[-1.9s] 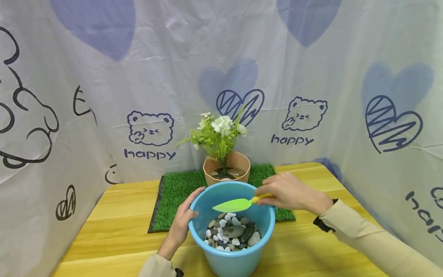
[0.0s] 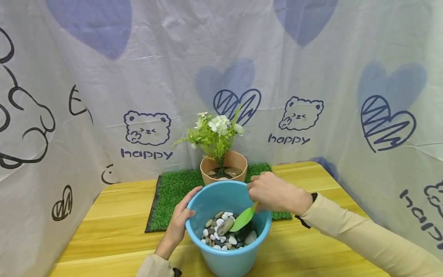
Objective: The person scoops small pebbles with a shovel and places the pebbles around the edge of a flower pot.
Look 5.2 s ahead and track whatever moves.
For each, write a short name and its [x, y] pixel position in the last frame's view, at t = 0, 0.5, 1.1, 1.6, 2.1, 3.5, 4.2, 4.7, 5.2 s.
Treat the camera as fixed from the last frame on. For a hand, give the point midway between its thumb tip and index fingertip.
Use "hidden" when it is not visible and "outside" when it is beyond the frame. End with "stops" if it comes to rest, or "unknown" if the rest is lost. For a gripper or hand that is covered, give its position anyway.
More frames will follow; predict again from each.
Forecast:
green trowel with yellow handle: [246, 216] [241, 218] [229, 220] [224, 218] [223, 216] [230, 206] [229, 205] [230, 200] [233, 199]
flat beige-gray pebble: [226, 226] [220, 227] [209, 228] [208, 226] [206, 224] [210, 206] [210, 206] [210, 199] [214, 197]
right hand: [256, 206] [249, 206] [238, 209] [232, 208] [231, 205] [240, 196] [240, 196] [243, 194] [245, 193]

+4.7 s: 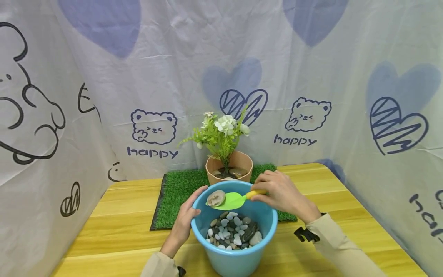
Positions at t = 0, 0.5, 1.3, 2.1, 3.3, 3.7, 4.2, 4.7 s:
green trowel with yellow handle: [235, 200] [238, 200] [245, 176] [236, 172] [236, 164] [239, 165] stops
flat beige-gray pebble: [216, 199] [219, 197] [227, 171] [220, 170] [215, 173] stops
right hand: [248, 194] [251, 193] [256, 175] [245, 169] [244, 161] [249, 162] [252, 163] [252, 165]

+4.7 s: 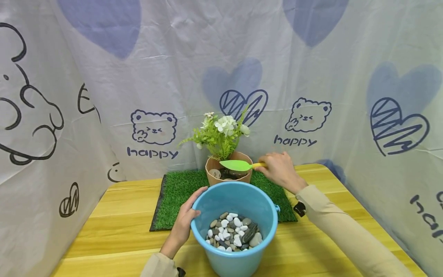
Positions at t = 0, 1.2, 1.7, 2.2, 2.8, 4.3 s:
green trowel with yellow handle: [242, 165] [243, 174] [243, 179] [244, 193] [253, 222] [245, 214]
dark oblong pebble: [249, 233] [249, 233] [249, 233] [249, 233] [249, 233] [225, 222]
right hand: [252, 166] [254, 175] [256, 179] [261, 187] [262, 201] [253, 202]

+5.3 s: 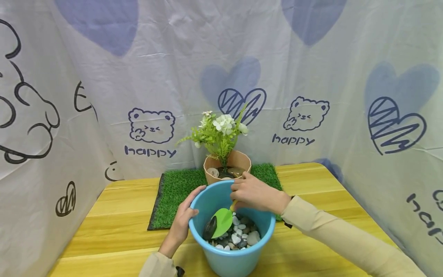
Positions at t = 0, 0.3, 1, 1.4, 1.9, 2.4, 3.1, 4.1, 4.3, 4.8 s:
green trowel with yellow handle: [225, 218] [224, 220] [225, 213] [224, 213] [226, 214] [227, 215] [227, 215] [237, 203] [240, 199] [242, 182]
dark oblong pebble: [210, 228] [208, 229] [206, 221] [206, 221] [206, 221] [207, 222] [207, 221] [219, 203] [222, 199] [226, 180]
right hand: [233, 205] [233, 205] [236, 199] [236, 199] [237, 200] [237, 203] [238, 203] [249, 196] [250, 192] [254, 181]

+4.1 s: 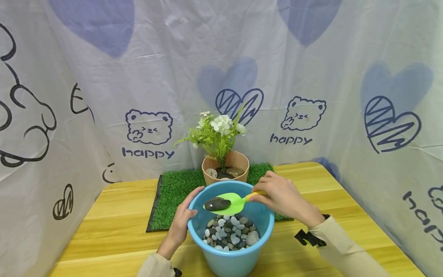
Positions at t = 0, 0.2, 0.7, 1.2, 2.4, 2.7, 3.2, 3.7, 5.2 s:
green trowel with yellow handle: [235, 203] [238, 199] [240, 182] [242, 169] [242, 163] [242, 162] [240, 162] [239, 164] [236, 166]
dark oblong pebble: [217, 204] [220, 200] [224, 180] [228, 166] [235, 158] [236, 157] [239, 171] stops
right hand: [247, 196] [249, 192] [252, 181] [254, 174] [247, 167] [246, 165] [245, 164] [244, 166] [245, 169]

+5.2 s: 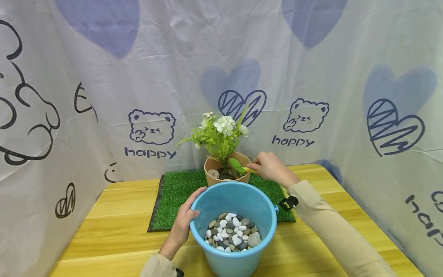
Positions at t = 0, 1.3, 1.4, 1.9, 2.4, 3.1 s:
green trowel with yellow handle: [238, 167] [250, 176] [252, 177] [262, 184] [277, 202] [282, 213]
right hand: [247, 170] [261, 186] [262, 188] [268, 201] [279, 222] [283, 232]

